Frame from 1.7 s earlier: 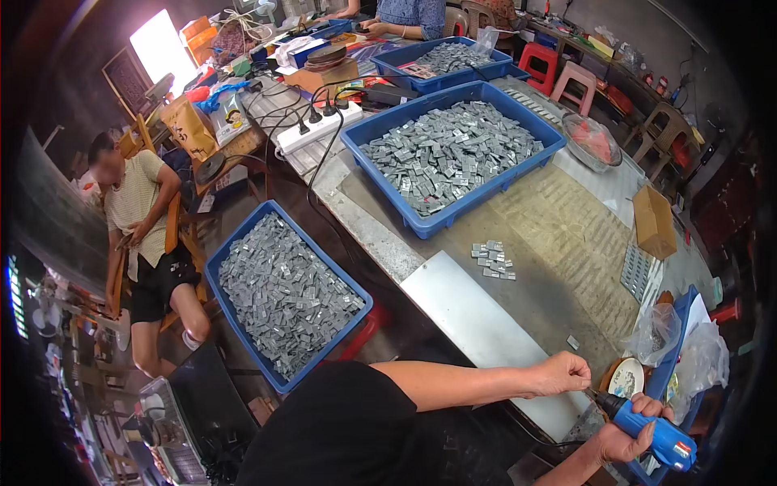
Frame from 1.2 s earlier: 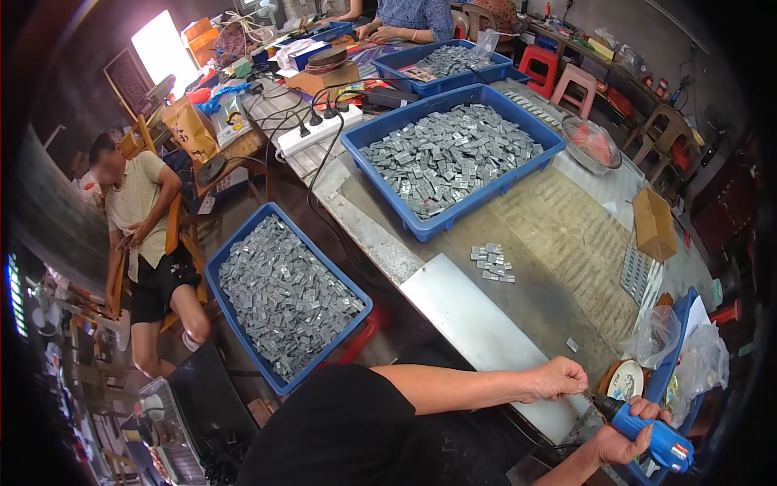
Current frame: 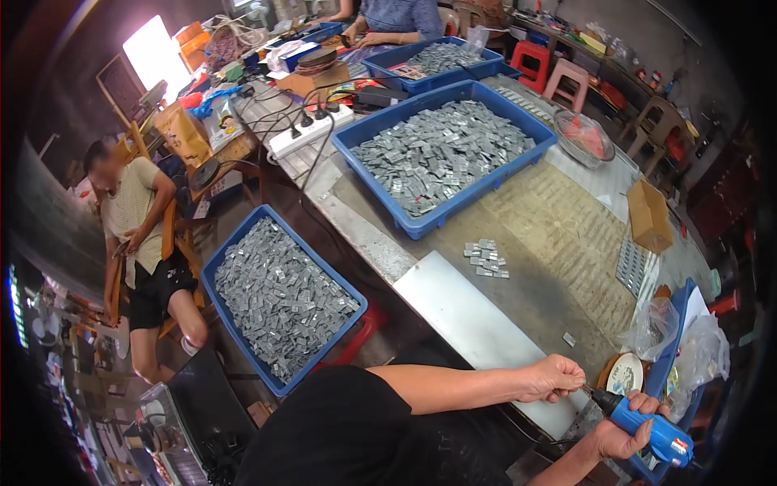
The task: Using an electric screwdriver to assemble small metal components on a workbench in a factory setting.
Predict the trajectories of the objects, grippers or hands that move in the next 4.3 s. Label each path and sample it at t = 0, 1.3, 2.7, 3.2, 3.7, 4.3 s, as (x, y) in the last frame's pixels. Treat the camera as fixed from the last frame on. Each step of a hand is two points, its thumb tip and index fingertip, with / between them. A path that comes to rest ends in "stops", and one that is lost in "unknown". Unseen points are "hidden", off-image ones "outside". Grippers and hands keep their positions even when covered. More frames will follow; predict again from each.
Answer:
blue electric screwdriver: (646, 429) (657, 405) (649, 350) (647, 349) (645, 344) (636, 323)
left hand: (584, 380)/(579, 385) (563, 337)/(567, 330) (560, 342)/(564, 334) stops
right hand: (647, 424)/(663, 403) (645, 393)/(666, 375) (620, 332)/(641, 323) (619, 331)/(640, 322) (616, 326)/(635, 317) (594, 314)/(616, 304)

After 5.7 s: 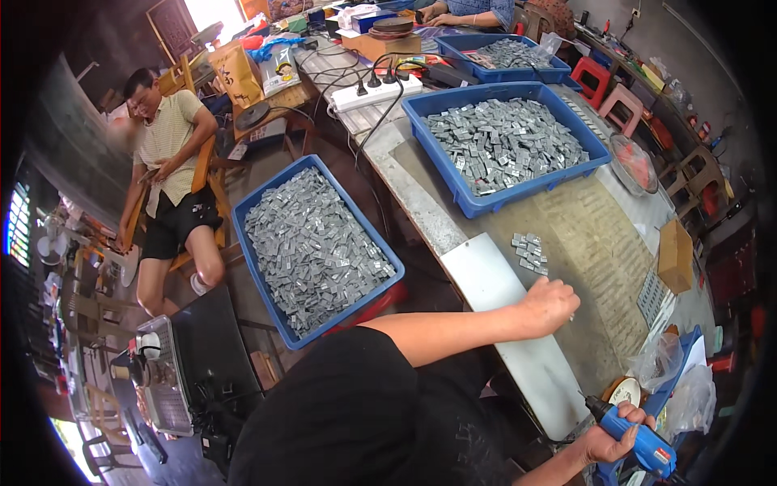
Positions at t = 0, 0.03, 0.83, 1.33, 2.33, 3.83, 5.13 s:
blue electric screwdriver: (635, 439) (635, 439) (623, 441) (620, 446) (614, 429) stops
small metal plate: (571, 316) (569, 313) (524, 279) hidden hidden hidden hidden
left hand: (563, 316)/(566, 311) (561, 313)/(563, 308) (516, 281)/(519, 273) (519, 248)/(521, 240) (640, 303)/(643, 280) (640, 299)/(643, 275) unknown
right hand: (634, 429)/(649, 413) (634, 429)/(649, 413) (620, 439)/(641, 420) (607, 440)/(626, 423) (593, 428)/(606, 410) stops

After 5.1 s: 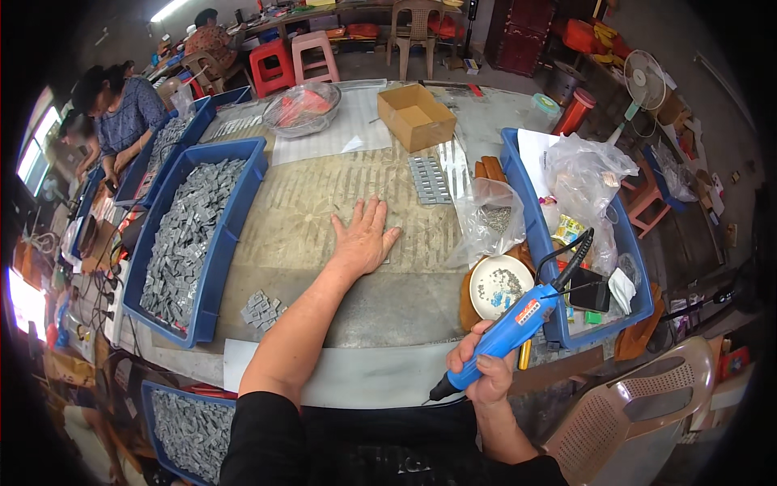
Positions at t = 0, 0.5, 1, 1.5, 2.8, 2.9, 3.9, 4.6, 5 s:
blue electric screwdriver: (507, 333) (508, 334) (505, 331) (509, 333) (512, 340) (510, 340) (549, 356) (592, 327) (574, 299)
right hand: (481, 362)/(480, 326) (482, 360)/(482, 326) (484, 356)/(483, 319) (496, 347)/(493, 311) (485, 365)/(486, 329) (485, 366)/(486, 330) (520, 380)/(526, 333) (561, 310)/(589, 289) (537, 285)/(562, 266)

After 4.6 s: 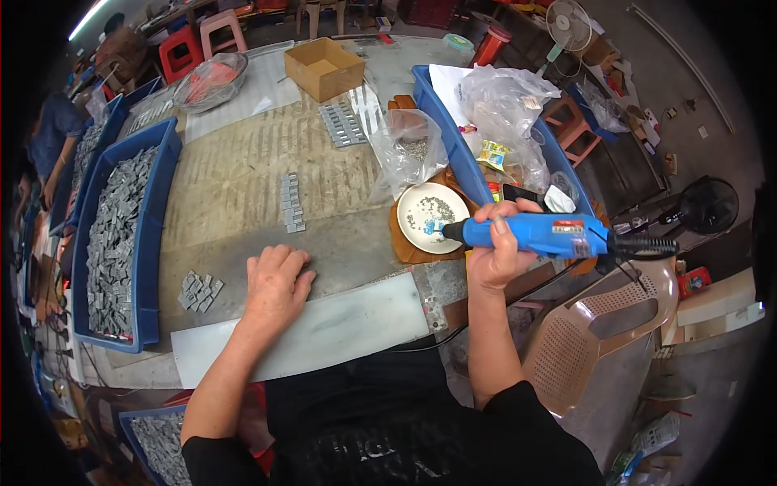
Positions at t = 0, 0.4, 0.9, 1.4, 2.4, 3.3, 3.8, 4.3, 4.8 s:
blue electric screwdriver: (537, 234) (511, 211) (521, 222) (496, 257) (478, 270) (471, 271) (473, 264) (411, 217) (359, 203)
left hand: (306, 278)/(306, 262) (318, 294)/(318, 279) (330, 299)/(331, 285) (362, 307)/(361, 292) (359, 309)/(358, 307) (357, 308)/(354, 303) (302, 284)/(298, 268) (303, 273)/(300, 264) (307, 275)/(305, 266)
right hand: (499, 221)/(525, 198) (468, 202)/(491, 181) (483, 213)/(502, 187) (469, 265)/(477, 215) (443, 280)/(455, 229) (442, 282)/(447, 230) (436, 275)/(450, 221) (347, 238)/(365, 182) (307, 232)/(322, 183)

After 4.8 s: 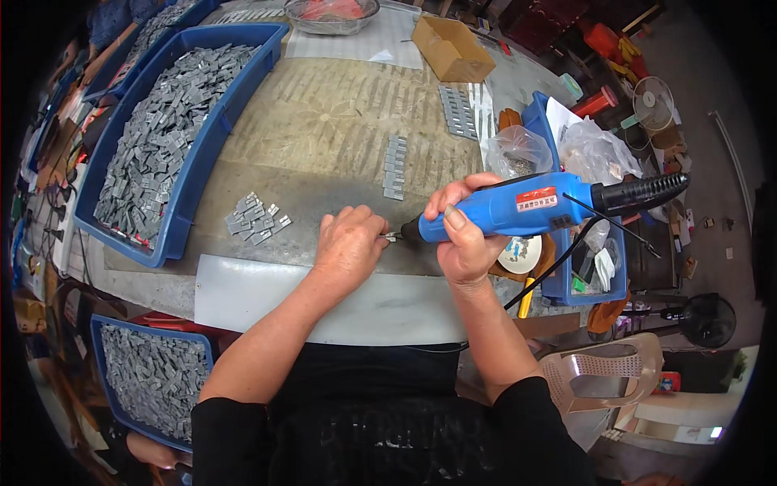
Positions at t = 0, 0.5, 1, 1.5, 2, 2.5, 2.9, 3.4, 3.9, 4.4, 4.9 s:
blue electric screwdriver: (510, 208) (503, 203) (501, 203) (497, 202) (495, 205) (493, 205) (486, 199) (467, 179) (531, 248) (551, 278) (561, 278)
small metal plate: (388, 237) (388, 236) (389, 236) (389, 237) (388, 237) (389, 237) (389, 237) (391, 237) (387, 236) (239, 196) hidden
right hand: (449, 211)/(474, 170) (440, 208)/(465, 168) (441, 208)/(462, 170) (438, 208)/(460, 171) (431, 210)/(456, 175) (423, 214)/(453, 178) (413, 210)/(437, 176) (400, 199)/(421, 170) (482, 246)/(511, 206) (519, 280)/(538, 237) (530, 283)/(548, 241)

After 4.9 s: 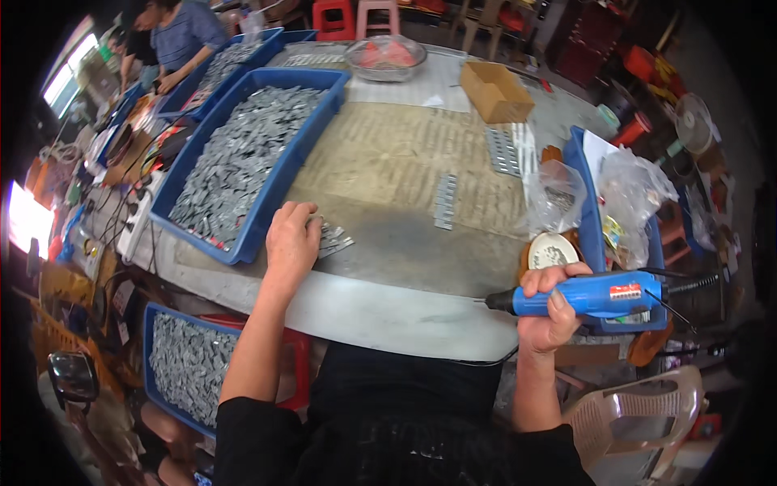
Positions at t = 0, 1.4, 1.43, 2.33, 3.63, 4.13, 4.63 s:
blue electric screwdriver: (585, 295) (609, 300) (610, 302) (619, 278) (619, 281) (627, 294) (608, 290)
small metal plate: (443, 225) (442, 236) (443, 238) (438, 255) hidden (436, 257) (436, 257)
left hand: (317, 221)/(312, 211) (438, 241)/(441, 234) (438, 243)/(440, 236) (427, 262)/(429, 249) (454, 279)/(458, 267) (484, 293)/(488, 280) (480, 299)/(483, 292)
right hand: (556, 299)/(574, 262) (584, 294)/(604, 268) (586, 294)/(607, 269) (591, 259)/(608, 251) (596, 265)/(612, 255) (614, 284)/(625, 262) (591, 288)/(603, 256)

